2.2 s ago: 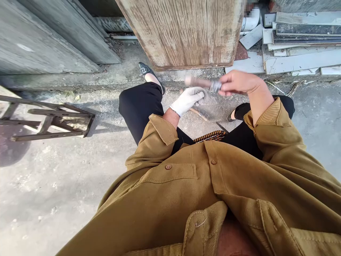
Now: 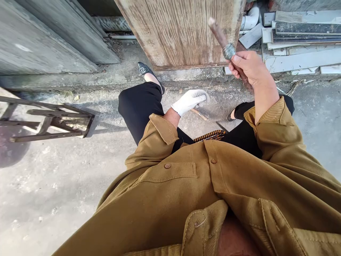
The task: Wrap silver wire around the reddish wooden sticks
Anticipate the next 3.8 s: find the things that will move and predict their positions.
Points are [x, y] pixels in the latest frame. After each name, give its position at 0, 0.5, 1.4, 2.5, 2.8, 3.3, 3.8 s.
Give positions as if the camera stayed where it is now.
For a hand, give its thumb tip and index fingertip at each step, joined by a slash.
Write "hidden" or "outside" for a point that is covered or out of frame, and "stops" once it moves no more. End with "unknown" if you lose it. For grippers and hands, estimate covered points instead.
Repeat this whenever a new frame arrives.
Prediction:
reddish wooden stick wrapped with silver wire: [230, 52] [217, 107] [217, 99] [206, 64] [217, 25] [212, 87] [224, 49]
left hand: [210, 98]/[207, 101] [204, 96]/[204, 98] [206, 99]/[206, 101] [200, 69]/[195, 72] [207, 77]/[204, 83] [199, 68]/[200, 71] [209, 79]/[208, 84]
right hand: [223, 61]/[228, 69] [223, 110]/[224, 106] [222, 101]/[225, 102] [207, 75]/[215, 74] [213, 31]/[217, 39] [217, 91]/[221, 91] [223, 57]/[229, 60]

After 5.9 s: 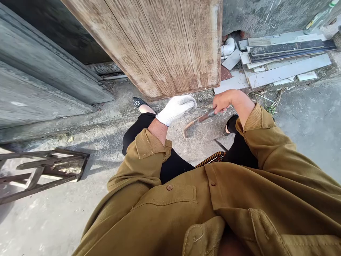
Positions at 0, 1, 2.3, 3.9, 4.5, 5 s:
reddish wooden stick wrapped with silver wire: [211, 113] [207, 118] [194, 131] [206, 129] [202, 92] [201, 123]
right hand: [207, 112]/[213, 107] [209, 128]/[211, 125] [197, 135]/[203, 128] [205, 128]/[211, 122] [199, 95]/[206, 99] [201, 125]/[209, 124]

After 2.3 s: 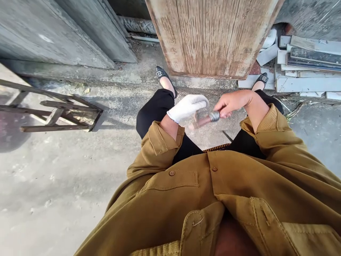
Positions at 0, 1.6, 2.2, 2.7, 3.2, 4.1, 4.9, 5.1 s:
reddish wooden stick wrapped with silver wire: [214, 116] [223, 118] [230, 81] [223, 111] [223, 107] [223, 101] [238, 70] [233, 77]
left hand: [205, 103]/[206, 106] [212, 106]/[210, 108] [217, 106]/[212, 110] [215, 98]/[210, 104] [214, 114]/[214, 116] [218, 112]/[214, 115] [221, 108]/[215, 112] [220, 106]/[215, 110]
right hand: [217, 121]/[223, 116] [223, 117]/[229, 113] [226, 83]/[232, 90] [222, 113]/[229, 115] [226, 110]/[232, 111] [224, 106]/[230, 106] [234, 71]/[233, 84] [232, 83]/[231, 89]

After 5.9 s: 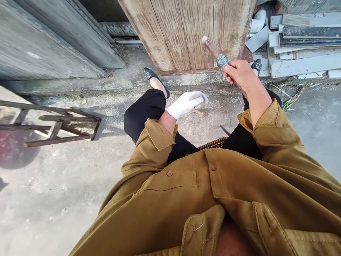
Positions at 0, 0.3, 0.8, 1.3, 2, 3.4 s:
reddish wooden stick wrapped with silver wire: [222, 61] [215, 98] [218, 70] [220, 80] [215, 74] [215, 114]
right hand: [215, 64]/[223, 75] [220, 101]/[224, 102] [216, 77]/[221, 83] [223, 87]/[227, 88] [215, 81]/[221, 85] [216, 112]/[220, 107]

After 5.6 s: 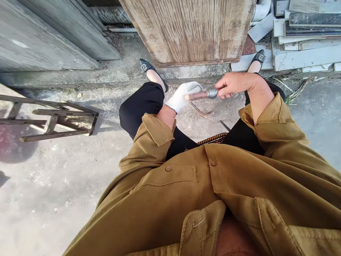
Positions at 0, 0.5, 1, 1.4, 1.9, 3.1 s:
reddish wooden stick wrapped with silver wire: [212, 94] [212, 96] [213, 97] [218, 60] [214, 105] [211, 85]
left hand: [201, 88]/[200, 92] [207, 98]/[204, 101] [201, 89]/[198, 94] [208, 99]/[205, 102] [201, 94]/[201, 97] unknown

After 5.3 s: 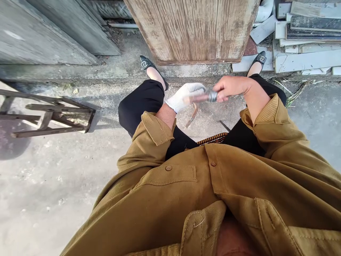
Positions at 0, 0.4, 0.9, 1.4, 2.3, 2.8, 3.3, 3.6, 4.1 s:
reddish wooden stick wrapped with silver wire: [212, 97] [218, 77] [211, 100] [218, 77] [224, 52] [218, 61] [212, 70] [219, 64] [213, 104]
left hand: [204, 91]/[202, 96] [210, 97]/[206, 101] [204, 92]/[202, 95] [210, 92]/[205, 97] [213, 93]/[212, 96] unknown
right hand: [206, 100]/[214, 100] [218, 82]/[223, 84] [213, 102]/[220, 103] [218, 84]/[227, 85] [222, 55]/[223, 64] unknown

